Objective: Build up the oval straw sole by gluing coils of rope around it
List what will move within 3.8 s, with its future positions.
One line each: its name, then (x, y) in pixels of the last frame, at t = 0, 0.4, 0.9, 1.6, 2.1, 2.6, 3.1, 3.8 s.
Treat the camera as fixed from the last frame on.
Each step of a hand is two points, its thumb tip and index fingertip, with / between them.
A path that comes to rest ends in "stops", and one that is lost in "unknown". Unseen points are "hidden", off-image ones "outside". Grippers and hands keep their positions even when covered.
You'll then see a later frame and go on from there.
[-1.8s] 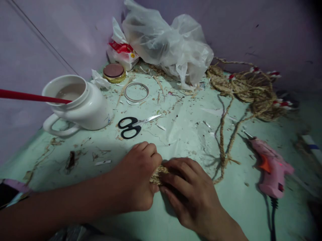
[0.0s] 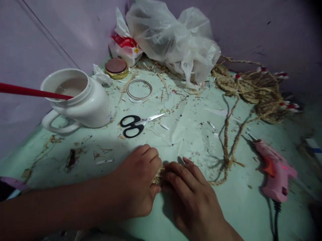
oval straw sole: (159, 175) (160, 175) (160, 176) (167, 177) (167, 172) (167, 171) (168, 172) (177, 176)
left hand: (155, 183)/(160, 177) (157, 184)/(159, 179) (157, 184)/(160, 180) (159, 185)/(157, 180) (156, 182)/(157, 181) (157, 183)/(159, 174) (157, 182)/(161, 167) (168, 179)/(172, 173)
right hand: (175, 189)/(160, 178) (176, 190)/(160, 178) (176, 191)/(160, 177) (187, 197)/(177, 191) (172, 190)/(163, 180) (175, 192)/(163, 181) (176, 193)/(166, 188) (208, 197)/(197, 182)

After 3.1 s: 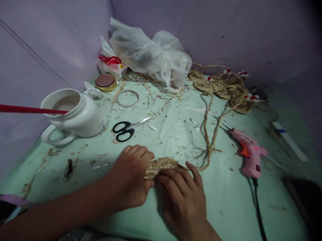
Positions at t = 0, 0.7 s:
oval straw sole: (158, 167) (166, 170)
left hand: (150, 178)/(153, 164) (159, 173)/(162, 167)
right hand: (166, 183)/(157, 180) (192, 182)/(185, 172)

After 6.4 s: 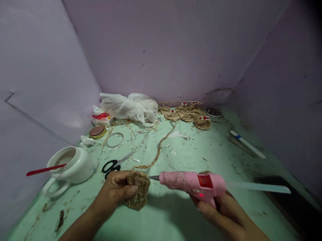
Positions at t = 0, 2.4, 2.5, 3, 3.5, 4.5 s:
pink hot glue gun: (194, 184) hidden (188, 183) (187, 183) (188, 183) (189, 163)
left hand: (139, 188)/(144, 186) (140, 187)/(141, 182) stops

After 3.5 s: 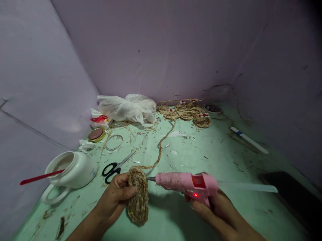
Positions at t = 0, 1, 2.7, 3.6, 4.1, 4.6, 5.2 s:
oval straw sole: (138, 196) hidden (134, 205) (137, 212) (136, 217) (137, 206) (137, 203)
pink hot glue gun: (189, 183) (190, 163) (192, 178) stops
small straw sandal with red and white pompoms: (202, 120) (202, 120) (204, 118) (284, 106) (231, 113) (206, 110) (201, 116)
right hand: (192, 200)/(185, 194) (189, 170)/(184, 170) (205, 118)/(205, 113) unknown

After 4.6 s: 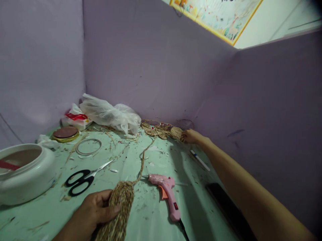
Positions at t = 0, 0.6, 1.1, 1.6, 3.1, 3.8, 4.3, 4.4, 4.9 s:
oval straw sole: (118, 212) (119, 209) (124, 229) (143, 178) (147, 197) (125, 231) (126, 228) stops
left hand: (125, 204)/(125, 201) (126, 200)/(125, 196) (139, 219)/(137, 204) (140, 203)/(132, 179) (134, 208)/(140, 194) outside/(124, 220) outside/(124, 225) stops
right hand: (179, 137)/(178, 134) (175, 150)/(175, 147) (141, 208)/(139, 199) (151, 178)/(146, 171) (145, 210)/(152, 175) outside/(131, 235) outside outside outside/(119, 238)

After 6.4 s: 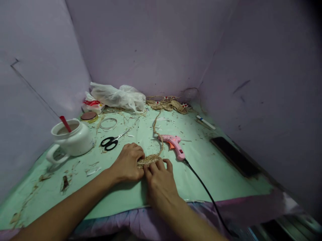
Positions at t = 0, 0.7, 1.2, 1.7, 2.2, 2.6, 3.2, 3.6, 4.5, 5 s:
oval straw sole: (147, 161) (147, 153) (140, 162) (141, 162) (141, 159) (141, 158) (140, 156) (140, 155) (136, 148) (137, 149)
braided straw rope: (155, 133) (155, 133) (155, 133) (153, 140) (155, 138) (154, 139) (153, 140) (153, 139) (158, 124) (156, 124)
left hand: (143, 168)/(145, 165) (141, 151)/(136, 143) (143, 159)/(142, 160) (145, 155)/(143, 162) (144, 153)/(142, 160) (144, 151)/(142, 159) (144, 150)/(142, 158) (144, 148)/(144, 153) (140, 139)/(135, 146) (141, 141)/(135, 148)
right hand: (148, 179)/(144, 170) (147, 146)/(146, 143) (157, 133)/(150, 128) (155, 137)/(151, 139) (157, 136)/(153, 138) (158, 136)/(153, 140) (157, 138)/(152, 143) (157, 138)/(150, 142) (149, 138)/(146, 138) (147, 142)/(145, 143)

